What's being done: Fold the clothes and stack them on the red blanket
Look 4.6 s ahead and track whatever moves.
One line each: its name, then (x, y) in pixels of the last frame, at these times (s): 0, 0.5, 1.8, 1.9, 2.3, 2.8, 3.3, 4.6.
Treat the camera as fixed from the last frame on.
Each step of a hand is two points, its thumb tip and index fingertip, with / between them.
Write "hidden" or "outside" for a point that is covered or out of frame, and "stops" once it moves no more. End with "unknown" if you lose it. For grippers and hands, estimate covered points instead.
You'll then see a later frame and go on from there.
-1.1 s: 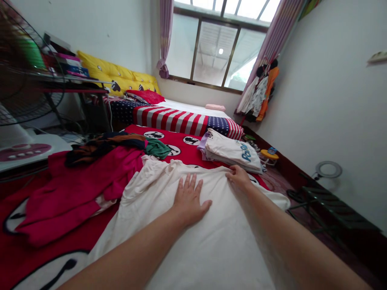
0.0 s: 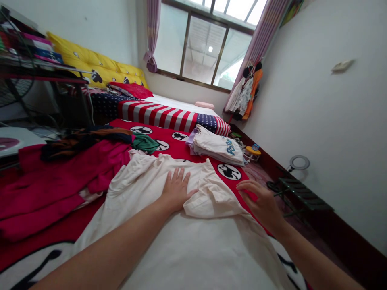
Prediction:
plain white T-shirt: (183, 230) (183, 231) (185, 226) (185, 223) (181, 217) (180, 218) (184, 218) (185, 232)
right hand: (243, 190)/(238, 191) (252, 190)/(253, 192) (205, 179)/(202, 176) (209, 173)/(210, 167) (212, 174)/(213, 167) (212, 174)/(212, 167) (211, 174)/(212, 167) (224, 173)/(222, 167)

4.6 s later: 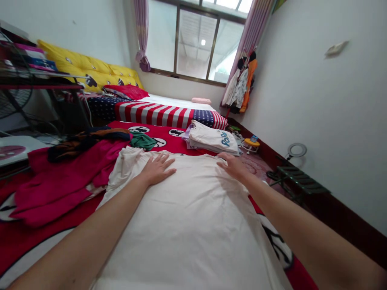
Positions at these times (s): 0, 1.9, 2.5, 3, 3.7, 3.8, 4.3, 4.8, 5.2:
plain white T-shirt: (184, 217) (184, 219) (188, 209) (185, 206) (184, 211) (186, 210) (189, 201) (192, 197) (188, 201)
right hand: (218, 163)/(217, 157) (256, 230)/(249, 228) (227, 170)/(231, 163) (205, 165)/(207, 157) (210, 165)/(213, 159) (214, 163)/(216, 158) (221, 159)/(221, 158) (225, 159)/(228, 158) (208, 163)/(209, 156)

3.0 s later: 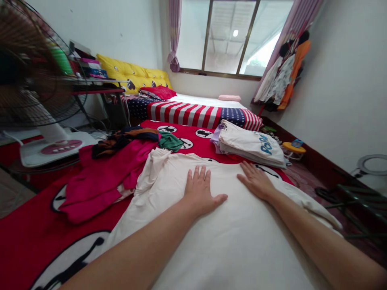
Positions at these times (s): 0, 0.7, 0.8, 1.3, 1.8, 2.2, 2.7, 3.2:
plain white T-shirt: (212, 224) (210, 229) (213, 229) (217, 220) (220, 213) (216, 220) (213, 225) (214, 226)
left hand: (227, 196)/(209, 171) (194, 170)/(186, 159) (189, 167)/(181, 156) (188, 153)/(187, 152) (197, 152)/(199, 148) (216, 187)/(217, 172) (198, 181)/(197, 170) (169, 169)/(159, 172)
right hand: (238, 176)/(240, 166) (244, 177)/(247, 169) (250, 176)/(252, 169) (261, 172)/(260, 170) (266, 171)/(268, 170) (243, 176)/(244, 165) (236, 184)/(235, 174) (227, 188)/(226, 180)

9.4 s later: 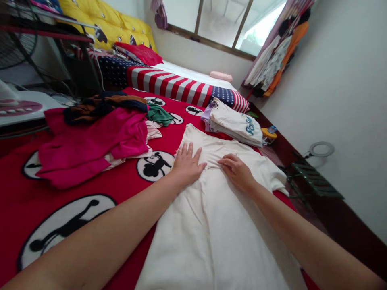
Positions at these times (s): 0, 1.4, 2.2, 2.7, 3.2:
plain white T-shirt: (221, 205) (217, 226) (219, 213) (206, 192) (207, 183)
left hand: (206, 163)/(201, 148) (215, 166)/(213, 165) (215, 156)/(209, 159) (210, 135)/(204, 137) (210, 138)/(206, 142)
right hand: (222, 165)/(217, 164) (257, 168)/(254, 155) (303, 277)/(297, 269) unknown

